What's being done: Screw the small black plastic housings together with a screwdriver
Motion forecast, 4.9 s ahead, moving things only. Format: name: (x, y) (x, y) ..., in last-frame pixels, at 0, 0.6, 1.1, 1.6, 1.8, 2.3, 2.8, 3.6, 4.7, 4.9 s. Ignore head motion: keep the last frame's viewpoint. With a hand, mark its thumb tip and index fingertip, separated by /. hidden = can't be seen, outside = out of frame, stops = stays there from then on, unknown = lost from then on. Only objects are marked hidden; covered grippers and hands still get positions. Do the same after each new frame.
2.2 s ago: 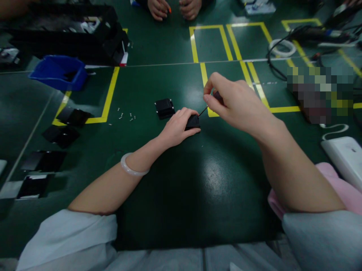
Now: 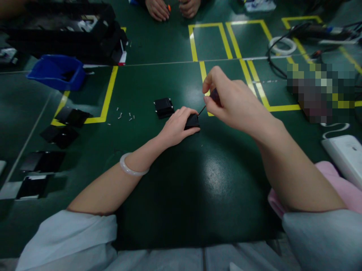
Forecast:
right hand: (209, 99)/(201, 91) (206, 97)/(202, 91) (206, 93)/(202, 89) (205, 95)/(201, 91) (203, 95)/(202, 96) (206, 95)/(201, 92) (202, 96)/(199, 93) (208, 93)/(202, 89) (202, 96)/(201, 96) (206, 97)/(200, 93)

